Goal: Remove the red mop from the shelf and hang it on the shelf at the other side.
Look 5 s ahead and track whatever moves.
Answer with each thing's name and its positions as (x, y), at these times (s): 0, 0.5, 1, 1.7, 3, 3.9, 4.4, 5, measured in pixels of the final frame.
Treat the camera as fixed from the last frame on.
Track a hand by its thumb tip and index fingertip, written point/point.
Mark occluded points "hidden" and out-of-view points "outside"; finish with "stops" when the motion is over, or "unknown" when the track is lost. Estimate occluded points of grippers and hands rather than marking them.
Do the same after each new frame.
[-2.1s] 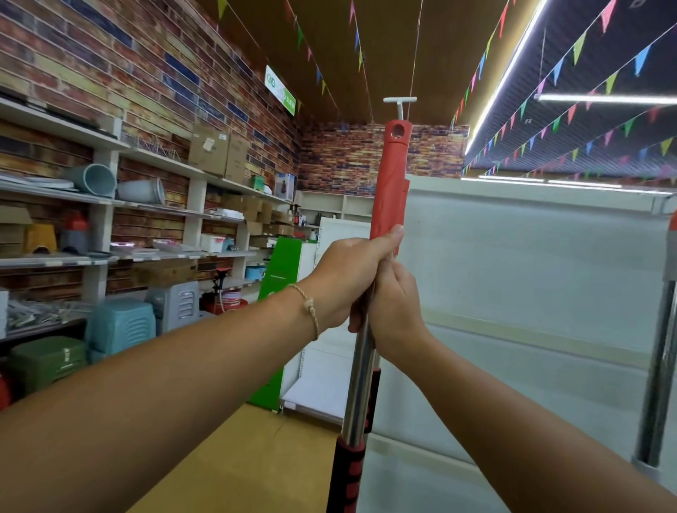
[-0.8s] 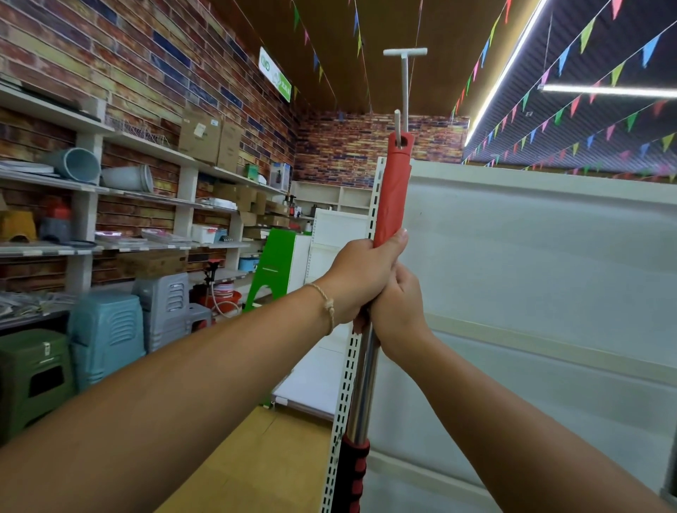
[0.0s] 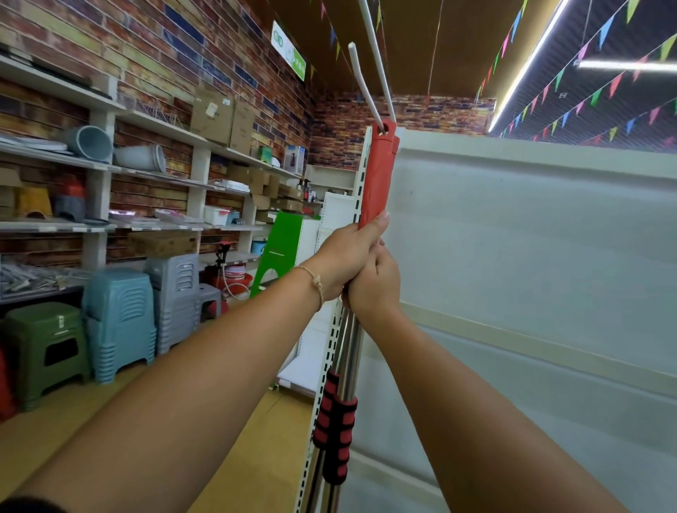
red mop with red and black foam grip: (338, 440) (341, 438) (337, 437) (325, 439) hidden hidden hidden hidden
left hand: (388, 214)/(389, 240) (387, 214)/(387, 242) (384, 215)/(387, 239) (376, 264)/(360, 279) outside unknown
right hand: (365, 239)/(347, 241) (367, 242)/(348, 241) (361, 241)/(346, 240) (361, 283)/(363, 284) outside unknown

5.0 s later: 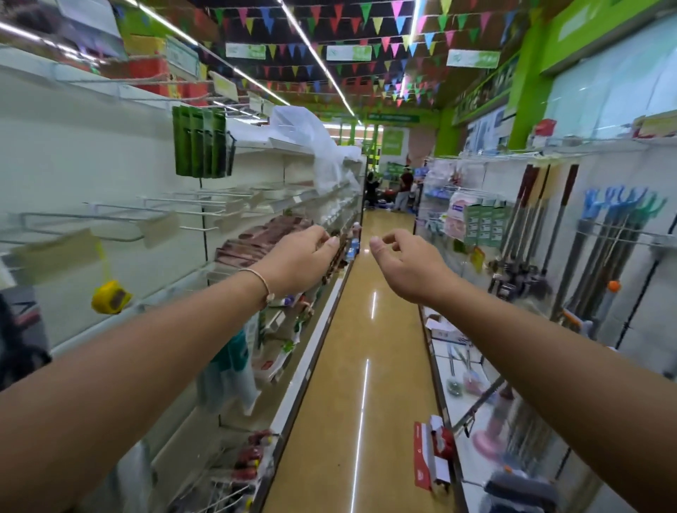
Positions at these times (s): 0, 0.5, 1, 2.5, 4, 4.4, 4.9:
left hand: (338, 235)/(333, 248) (323, 220)/(320, 233) (336, 223)/(334, 233) (423, 212)/(419, 219) (499, 222)/(499, 229) (525, 240)/(528, 248) (549, 267)/(550, 275)
right hand: (371, 238)/(382, 241) (359, 218)/(372, 222) (362, 221)/(373, 225) (431, 213)/(439, 218) (505, 229)/(516, 234) (524, 246)/(537, 254) (546, 273)/(558, 282)

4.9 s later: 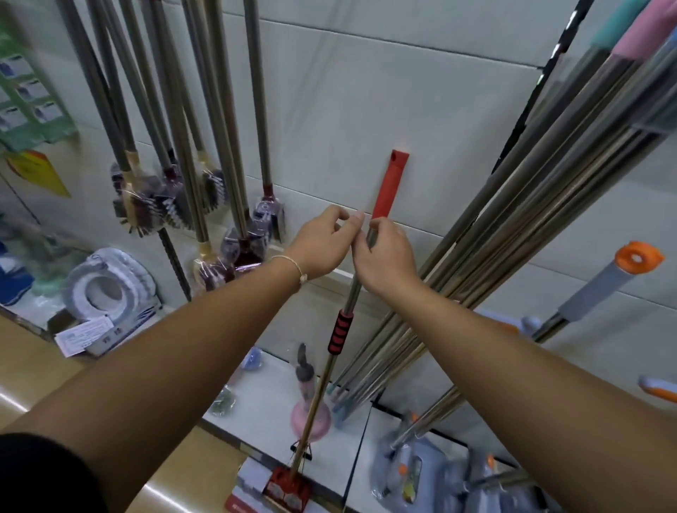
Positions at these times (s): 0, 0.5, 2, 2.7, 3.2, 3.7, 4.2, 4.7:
red mop with red and black foam grip: (340, 333) (338, 337) (311, 389) (308, 406) (308, 424) (314, 455) outside outside
left hand: (359, 212)/(352, 222) (368, 218)/(359, 222) (343, 269)/(343, 272) (336, 300)/(338, 305) (342, 339)/(348, 330) (382, 383)/(386, 361) outside unknown
right hand: (356, 226)/(368, 229) (366, 221)/(379, 227) (346, 266)/(317, 270) (341, 294)/(310, 299) (317, 336)/(315, 338) (323, 364)/(341, 343) (617, 463)/(576, 416) unknown

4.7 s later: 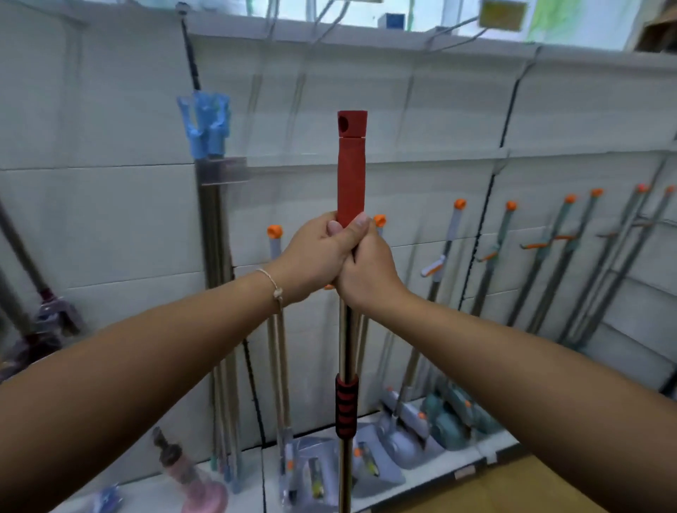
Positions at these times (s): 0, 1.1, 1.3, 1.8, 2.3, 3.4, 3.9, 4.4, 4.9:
red mop with red and black foam grip: (346, 406) outside outside outside outside outside outside outside outside
left hand: (364, 212)/(364, 235) outside outside outside outside outside outside outside outside
right hand: (330, 222)/(335, 226) outside outside outside outside outside outside outside outside

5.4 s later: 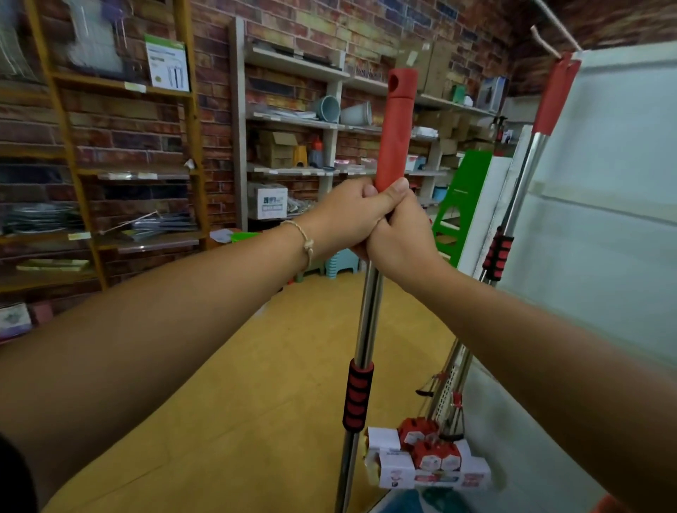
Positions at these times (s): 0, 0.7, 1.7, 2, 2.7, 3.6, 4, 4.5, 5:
red mop with red and black foam grip: (358, 396) (425, 271) (450, 232) (452, 228) (463, 236) (478, 241) (477, 246) (476, 245) (479, 250)
left hand: (406, 178)/(401, 205) (488, 104)/(476, 133) (522, 93)/(510, 116) (524, 90)/(513, 110) (535, 103)/(522, 124) (551, 107)/(546, 117) (548, 108)/(540, 115) (546, 114)/(538, 119) (542, 125)/(532, 130)
right hand: (360, 190)/(369, 196) (446, 123)/(444, 126) (496, 100)/(487, 117) (504, 97)/(486, 111) (513, 110)/(496, 124) (531, 117)/(514, 129) (528, 126)/(514, 132) (528, 122)/(514, 132) (523, 136)/(511, 143)

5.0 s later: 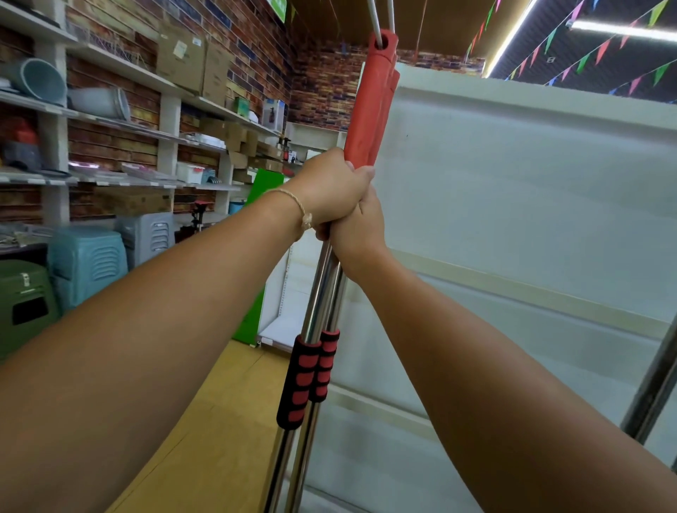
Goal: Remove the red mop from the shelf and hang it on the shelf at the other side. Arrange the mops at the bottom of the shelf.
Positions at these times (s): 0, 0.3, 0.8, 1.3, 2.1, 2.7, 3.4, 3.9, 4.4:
red mop with red and black foam grip: (299, 383) (300, 383) (295, 381) (289, 382) (292, 382) (301, 373) (319, 357) (328, 362) (315, 398)
left hand: (373, 160)/(354, 164) (372, 162)/(353, 164) (367, 170)/(357, 177) (366, 172)/(358, 184) (346, 237)/(330, 249) (299, 377)/(304, 372) outside/(257, 490) outside outside
right hand: (347, 174)/(327, 182) (343, 180)/(331, 180) (339, 190)/(327, 187) (333, 200)/(316, 193) (313, 252)/(316, 253) (292, 388)/(311, 385) outside outside outside

